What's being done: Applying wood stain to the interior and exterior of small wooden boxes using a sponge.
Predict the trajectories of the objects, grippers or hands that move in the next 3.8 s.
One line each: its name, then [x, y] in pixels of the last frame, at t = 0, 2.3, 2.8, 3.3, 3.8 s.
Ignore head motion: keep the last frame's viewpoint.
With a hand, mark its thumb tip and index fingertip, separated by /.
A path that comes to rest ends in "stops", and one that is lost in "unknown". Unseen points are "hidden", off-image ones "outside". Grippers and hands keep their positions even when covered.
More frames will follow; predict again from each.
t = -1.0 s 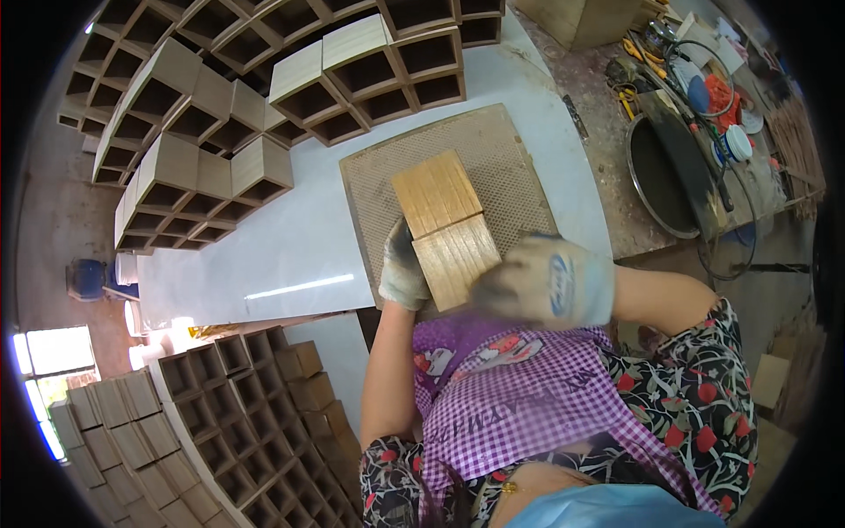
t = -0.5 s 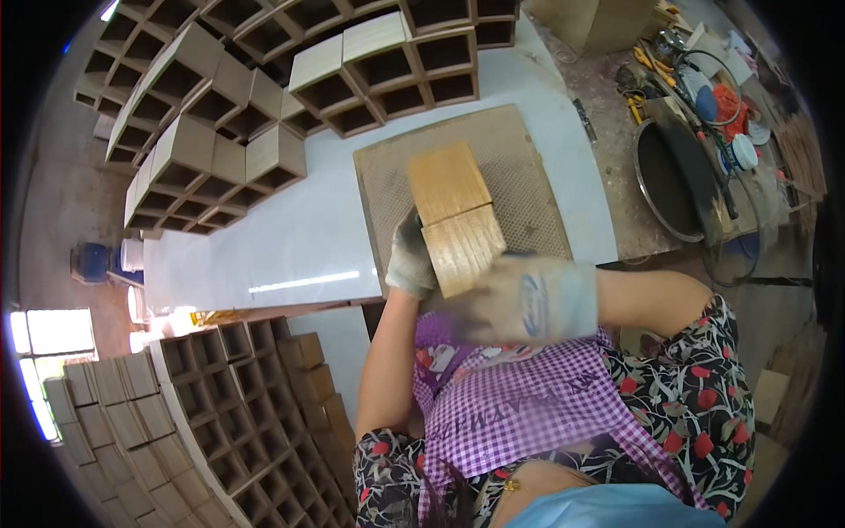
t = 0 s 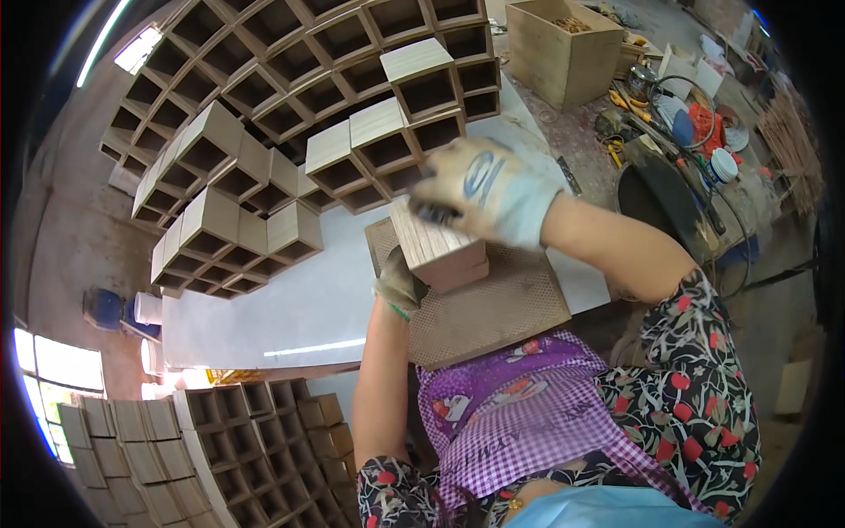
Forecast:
pair of stained wooden boxes: [440, 244] [474, 272] [470, 276] [462, 271] [448, 279]
brown staining rag: [430, 209] [430, 213] [457, 267] [484, 323] [470, 326]
left hand: [408, 232]/[426, 219] [455, 282]/[462, 262] [416, 267]/[446, 255] [412, 270]/[443, 256] [410, 257]/[437, 246]
right hand: [450, 237]/[423, 213] [447, 232]/[445, 225] [475, 286]/[462, 273] [504, 334]/[485, 319] [502, 338]/[467, 332]

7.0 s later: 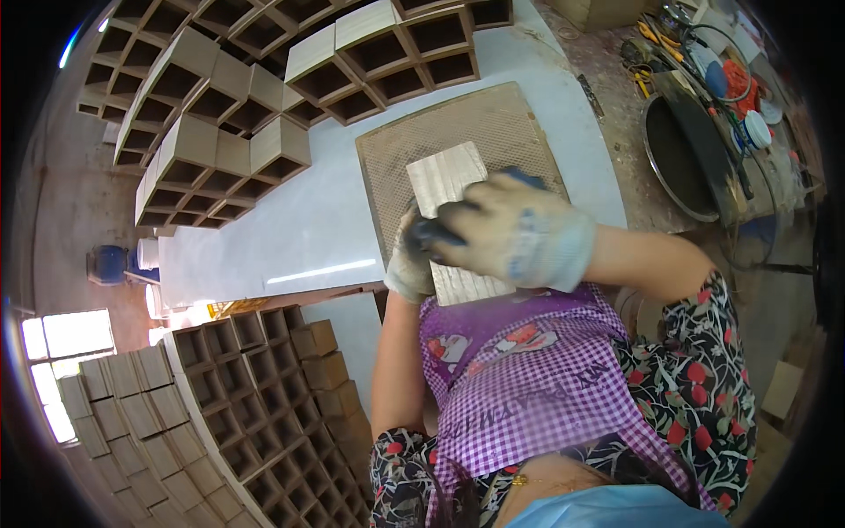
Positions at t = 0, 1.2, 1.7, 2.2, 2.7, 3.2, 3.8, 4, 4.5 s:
pair of stained wooden boxes: [458, 222] [465, 228] [463, 220] [462, 221] [424, 204] [424, 202] [444, 216] [460, 229] [465, 225]
brown staining rag: [425, 238] [466, 207] [457, 262] [450, 152] [508, 156] [419, 145] [471, 223] [499, 197] [539, 258]
left hand: [400, 229]/[429, 202] [404, 215]/[440, 199] [422, 211]/[445, 198] [408, 214]/[441, 196] [421, 198]/[419, 191] [436, 206]/[417, 194] [444, 219]/[431, 211] [464, 232]/[448, 232] [466, 223]/[444, 225]
right hand: [469, 245]/[448, 227] [493, 229]/[476, 208] [489, 272]/[462, 256] [475, 192]/[453, 165] [530, 182]/[518, 132] [441, 155]/[422, 140] [503, 233]/[483, 215] [529, 207]/[503, 184] [572, 271]/[543, 252]

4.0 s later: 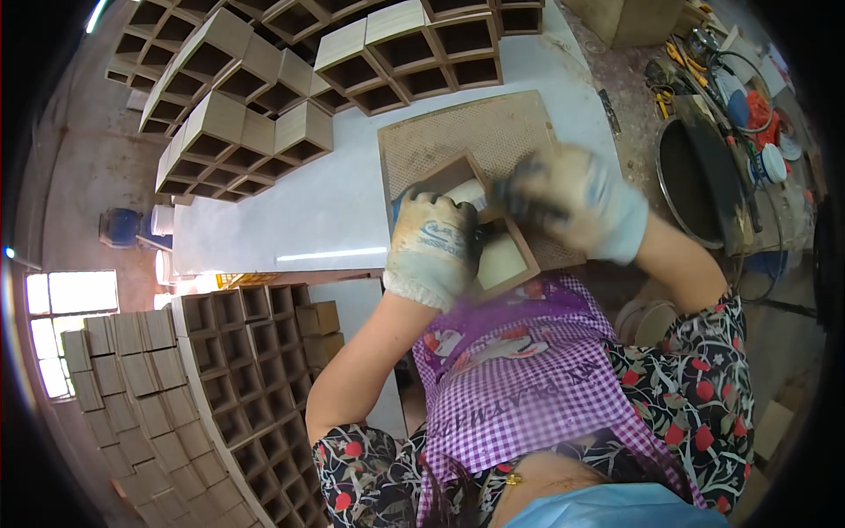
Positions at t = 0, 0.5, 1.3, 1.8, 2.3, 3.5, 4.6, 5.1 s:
pair of stained wooden boxes: [469, 224] [474, 221] [456, 192] [464, 192] [476, 194] [494, 192] [496, 183] [494, 182]
brown staining rag: [508, 198] [541, 260] [514, 186] [522, 121] [505, 186] [496, 182] [550, 233] [543, 256]
left hand: [472, 228]/[457, 226] [475, 220]/[454, 219] [439, 185]/[463, 169] [464, 202]/[466, 149] [468, 206]/[450, 127] [486, 210]/[461, 128] [481, 201]/[493, 168] [483, 195]/[492, 159]
right hand: [536, 210]/[513, 186] [571, 277]/[545, 255] [526, 195]/[519, 175] [535, 130]/[523, 99] [520, 188]/[497, 174] [522, 180]/[509, 173] [566, 237]/[552, 217] [563, 268]/[543, 244]

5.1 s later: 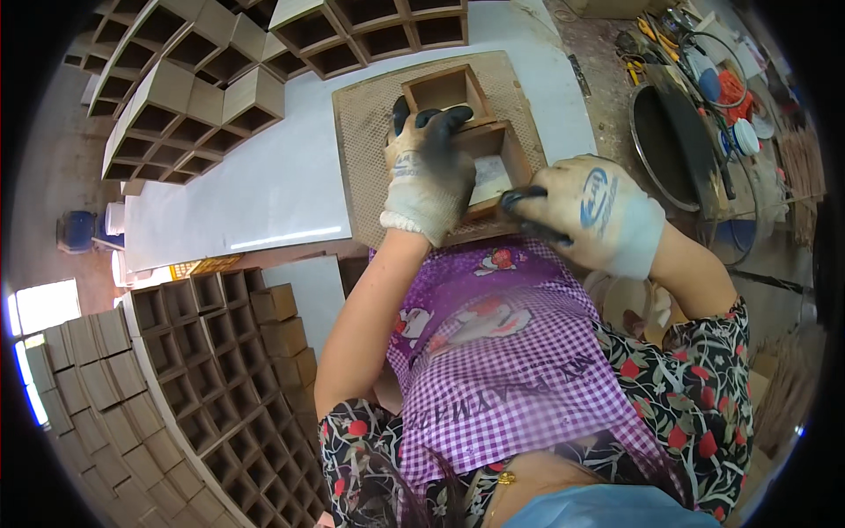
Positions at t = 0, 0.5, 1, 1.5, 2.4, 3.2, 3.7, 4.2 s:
pair of stained wooden boxes: [462, 139] [461, 136] [469, 138] [469, 134] [476, 151] [303, 330] [333, 472] [331, 462]
brown staining rag: [522, 215] [513, 202] [541, 150] [524, 121] [514, 77] [545, 114] [537, 101] [541, 103]
left hand: [450, 153]/[460, 115] [452, 153]/[466, 116] [469, 159]/[472, 103] [459, 160]/[456, 87] [462, 161]/[464, 126] [296, 342]/[293, 350] [330, 473]/[333, 482] [331, 470]/[334, 476]
right hand: [545, 228]/[521, 202] [535, 220]/[518, 204] [562, 161]/[540, 132] [551, 132]/[533, 118] [509, 56]/[494, 38] [544, 113]/[531, 93] [546, 97]/[534, 76] [540, 88]/[527, 77]

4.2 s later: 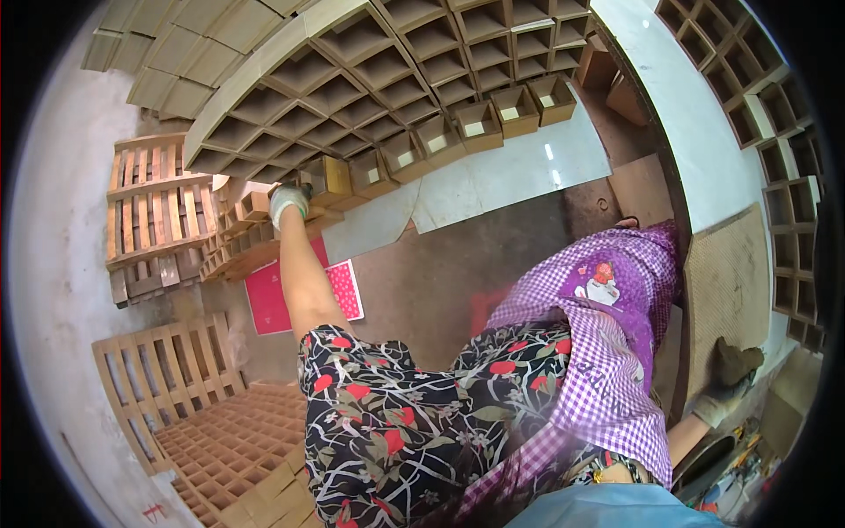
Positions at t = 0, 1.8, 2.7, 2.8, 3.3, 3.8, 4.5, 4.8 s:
pair of stained wooden boxes: [312, 185] [372, 207] hidden hidden hidden hidden hidden hidden
brown staining rag: [735, 363] [739, 363] [763, 355] [765, 359] [777, 366] [764, 360] [787, 401] [797, 377]
left hand: [303, 188]/[292, 192] [493, 239]/[496, 206] [762, 357]/[763, 345] [765, 355]/[771, 344] [793, 356]/[793, 347] [761, 321]/[763, 314] [798, 350]/[776, 356] [801, 353]/[788, 370]
right hand: [748, 365]/[749, 349] [742, 377]/[754, 360] [762, 385]/[770, 372] [767, 383]/[769, 362] [773, 393]/[774, 364] [763, 405]/[768, 391] unknown

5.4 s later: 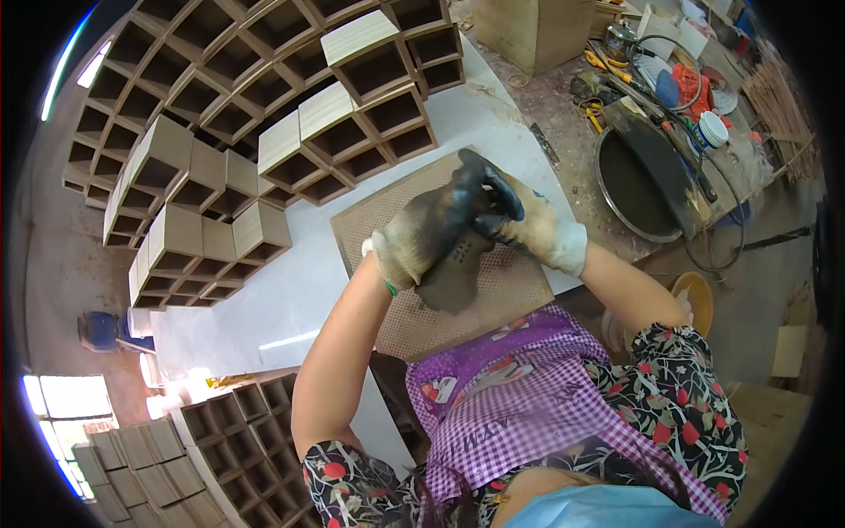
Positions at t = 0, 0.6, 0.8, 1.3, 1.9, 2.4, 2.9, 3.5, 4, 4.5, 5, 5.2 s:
brown staining rag: [458, 257] [554, 173] [526, 197] [507, 204] [504, 193] [495, 192] [607, 170] [637, 195] [653, 173] [652, 153] [666, 148] [617, 172]
pair of pale unstained wooden boxes: [379, 87] [379, 87] [379, 87] [379, 87] [379, 87] [379, 87] [376, 93] [360, 100] [354, 90] [427, 249] [447, 248] [444, 260]
left hand: [483, 206]/[479, 183] [456, 171]/[451, 147] [495, 167]/[517, 150] [475, 157]/[489, 134] [494, 189]/[491, 167] [502, 178]/[496, 154] [355, 95]/[378, 94] [342, 90]/[359, 87] [338, 102]/[360, 87] [417, 272]/[400, 234] [456, 267]/[440, 237] [382, 276]/[408, 254]
right hand: [475, 231]/[466, 160] [552, 168]/[556, 154] [529, 195]/[526, 177] [541, 183]/[517, 171] [507, 202]/[515, 166] [520, 198]/[508, 163] [637, 159]/[611, 143] [639, 208]/[639, 181] [653, 183]/[658, 153] [653, 167]/[654, 140] [660, 148]/[673, 127] [630, 167]/[618, 147]

